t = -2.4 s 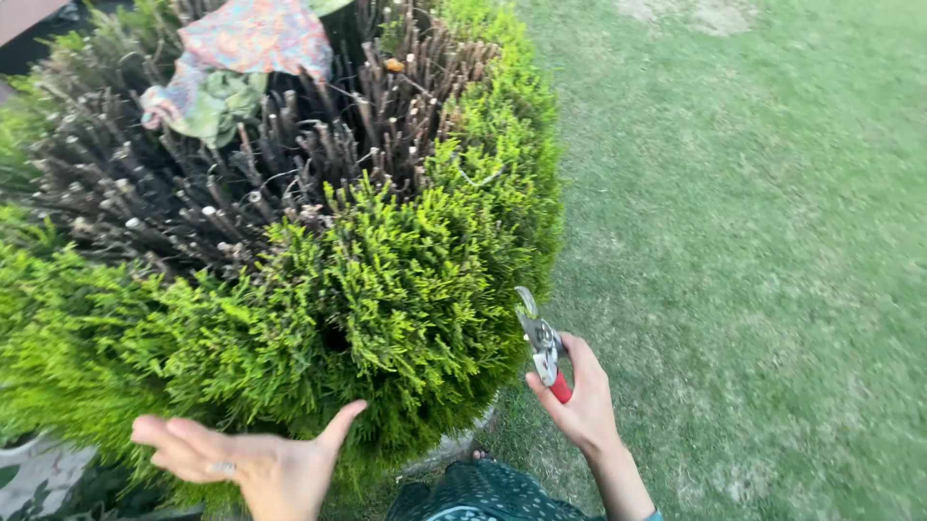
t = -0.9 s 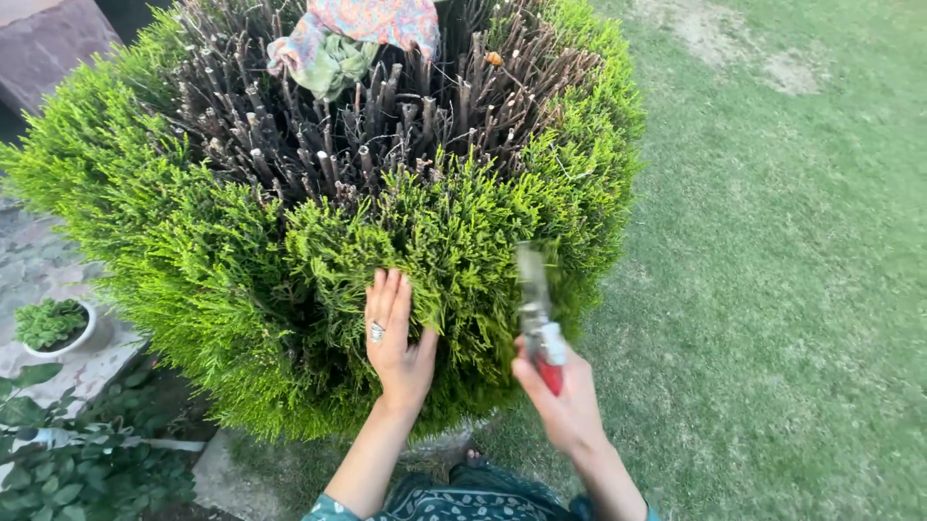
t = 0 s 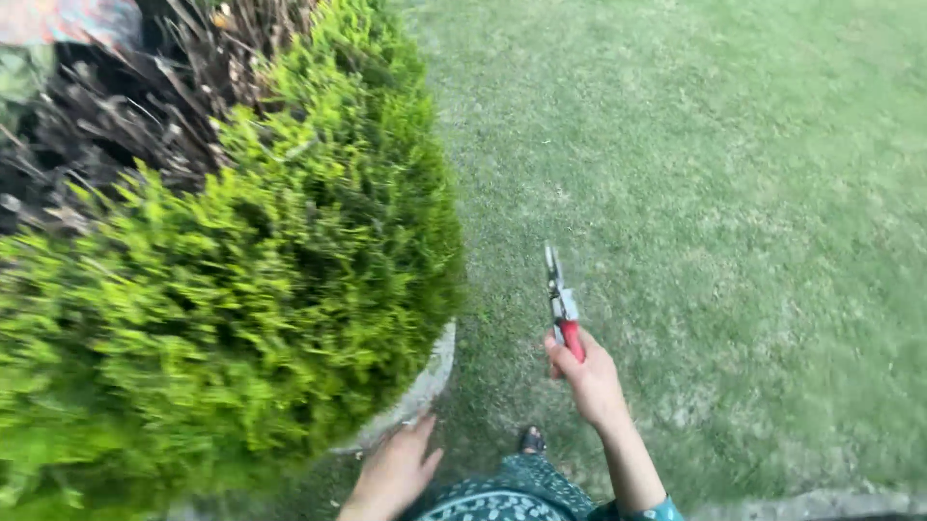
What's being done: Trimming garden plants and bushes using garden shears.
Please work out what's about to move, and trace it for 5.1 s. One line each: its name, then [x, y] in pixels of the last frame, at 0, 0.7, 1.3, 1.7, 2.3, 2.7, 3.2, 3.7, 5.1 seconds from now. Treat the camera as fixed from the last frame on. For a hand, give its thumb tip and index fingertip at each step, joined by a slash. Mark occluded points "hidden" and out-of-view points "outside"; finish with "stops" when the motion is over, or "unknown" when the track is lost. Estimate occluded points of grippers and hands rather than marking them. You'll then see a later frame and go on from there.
red-handled pruning shears: [565, 316] [512, 339] [463, 334] [500, 250] outside outside [353, 5] outside outside
left hand: [441, 452]/[432, 416] [439, 358]/[409, 363] [429, 375]/[424, 380] [463, 327]/[430, 339] [546, 288]/[531, 291] [566, 305]/[551, 312] [576, 315]/[558, 324] [573, 277]/[551, 335] [567, 283]/[551, 299]
right hand: [551, 343]/[547, 345] [532, 348]/[526, 359] [474, 339]/[493, 339] [526, 248]/[511, 262] outside outside [376, 10]/outside outside [410, 23]/outside

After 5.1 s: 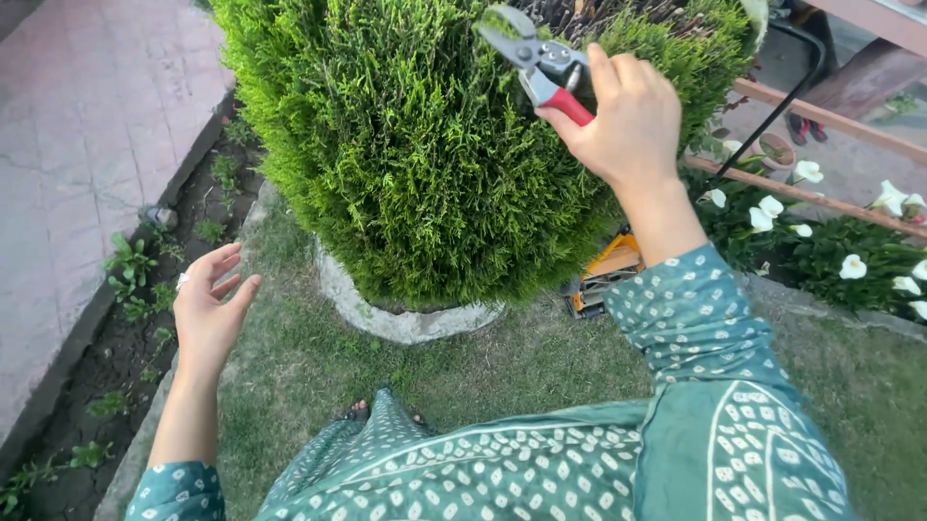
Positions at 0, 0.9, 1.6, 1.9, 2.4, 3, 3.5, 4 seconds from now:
red-handled pruning shears: [550, 72] [453, 207] [470, 232] [440, 257] [408, 266] [377, 251] [413, 263] [549, 308]
left hand: [253, 277]/[240, 247] [371, 204]/[333, 114] [379, 174]/[372, 144] [397, 195]/[404, 185] [360, 181]/[365, 174] [341, 201]/[339, 192] [307, 212]/[296, 183] [468, 278]/[442, 259]
right hand: [534, 109]/[594, 48] [454, 227]/[492, 189] [448, 246]/[461, 249] [420, 278]/[452, 257] [401, 285]/[400, 282] [369, 259]/[367, 273] [406, 277]/[378, 280] [543, 320]/[533, 330]

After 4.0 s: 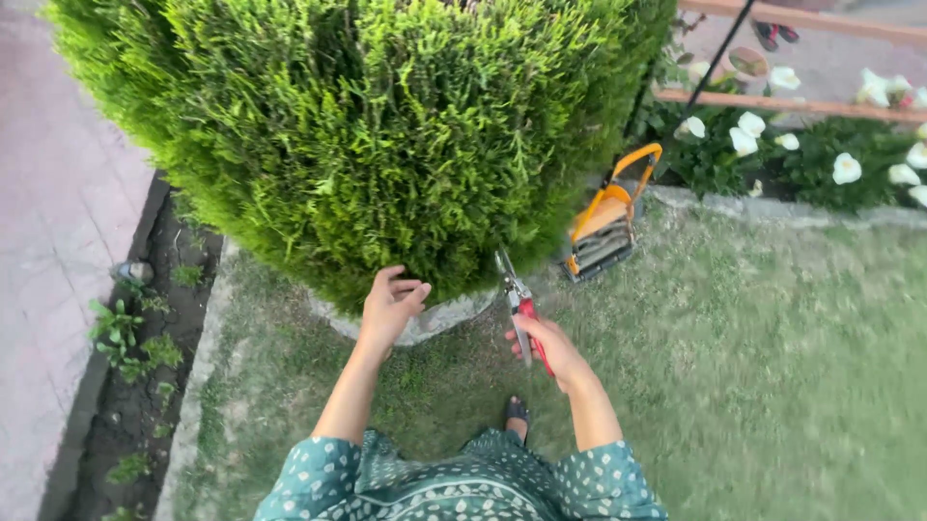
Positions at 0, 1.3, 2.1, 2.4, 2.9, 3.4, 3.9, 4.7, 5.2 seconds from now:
red-handled pruning shears: [520, 301] [498, 271] [514, 250] [506, 258] [561, 235] [630, 202] [643, 178] [595, 171] [609, 182]
left hand: [429, 287]/[401, 270] [443, 272]/[434, 271] [462, 267]/[452, 270] [457, 277]/[446, 280] [480, 254]/[443, 237] [509, 256]/[478, 240] [522, 279]/[506, 268] [539, 303]/[531, 289] [538, 310]/[529, 296]
right hand: [515, 316]/[510, 326] [511, 277]/[507, 292] [531, 255]/[522, 263] [518, 262]/[523, 269] [588, 254]/[569, 243] [656, 225]/[635, 204] [642, 207]/[659, 165] [592, 195]/[615, 151] [606, 195]/[606, 172]

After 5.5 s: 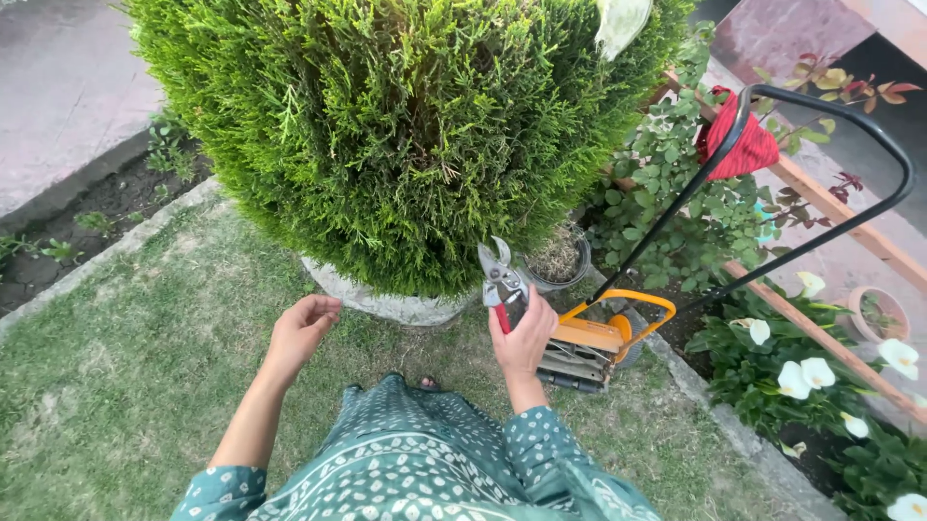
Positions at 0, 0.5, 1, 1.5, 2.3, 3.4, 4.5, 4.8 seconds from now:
red-handled pruning shears: [505, 291] [477, 245] [504, 270] [496, 261] [560, 233] [564, 192] [587, 145] [601, 175]
right hand: [490, 310]/[531, 286] [462, 265]/[507, 244] [487, 283]/[513, 262] [479, 279]/[518, 261] [541, 242]/[576, 233] [548, 204]/[582, 192] [565, 158]/[606, 150] [579, 190]/[629, 177]

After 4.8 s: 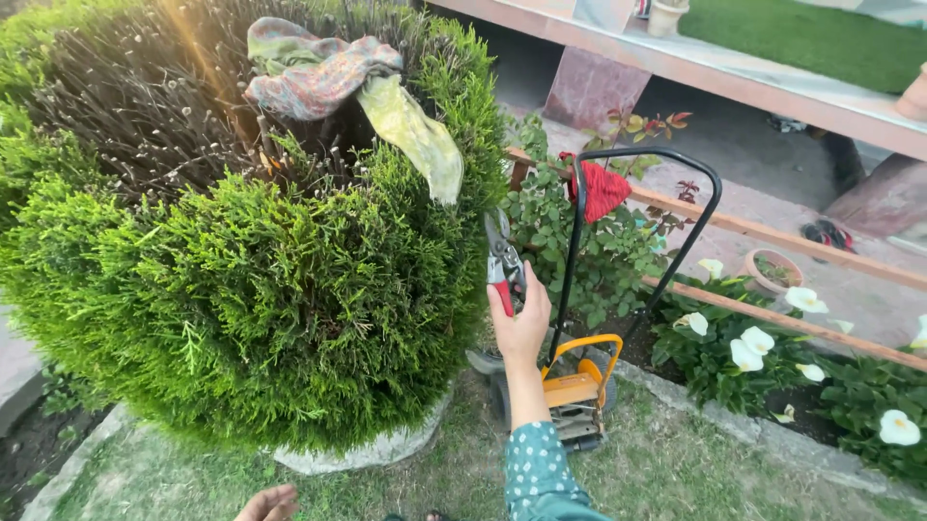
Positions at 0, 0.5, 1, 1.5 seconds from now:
red-handled pruning shears: [504, 271] [496, 238] [528, 320] [529, 292]
left hand: [289, 504]/[293, 487] [285, 508]/[292, 490] outside outside
right hand: [492, 290]/[526, 263] [487, 254]/[489, 252] [515, 335]/[531, 303] [518, 312]/[541, 284]

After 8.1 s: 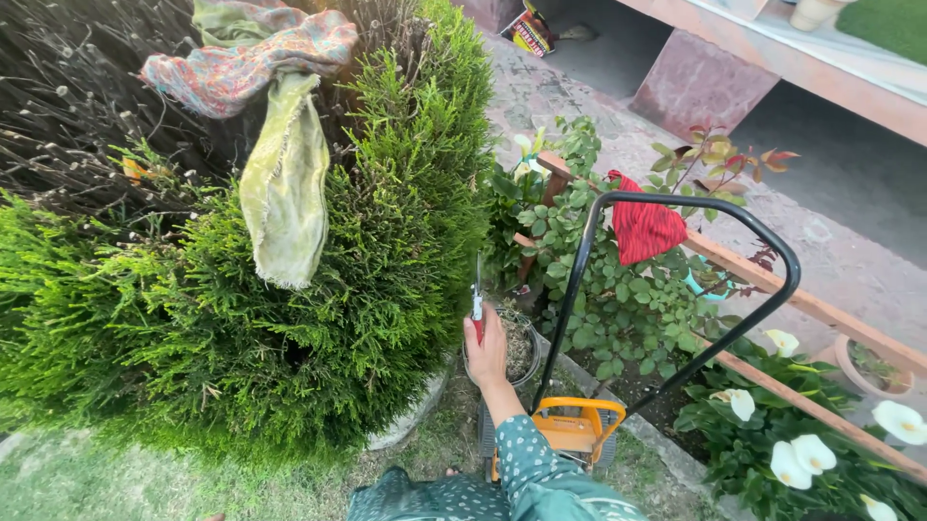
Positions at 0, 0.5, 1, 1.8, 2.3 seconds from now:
red-handled pruning shears: [478, 308] [469, 285] [504, 308] [447, 357] [423, 346]
right hand: [466, 318]/[478, 307] [455, 295]/[476, 277] [492, 319]/[489, 315] [434, 369]/[464, 338] [417, 354]/[430, 342]

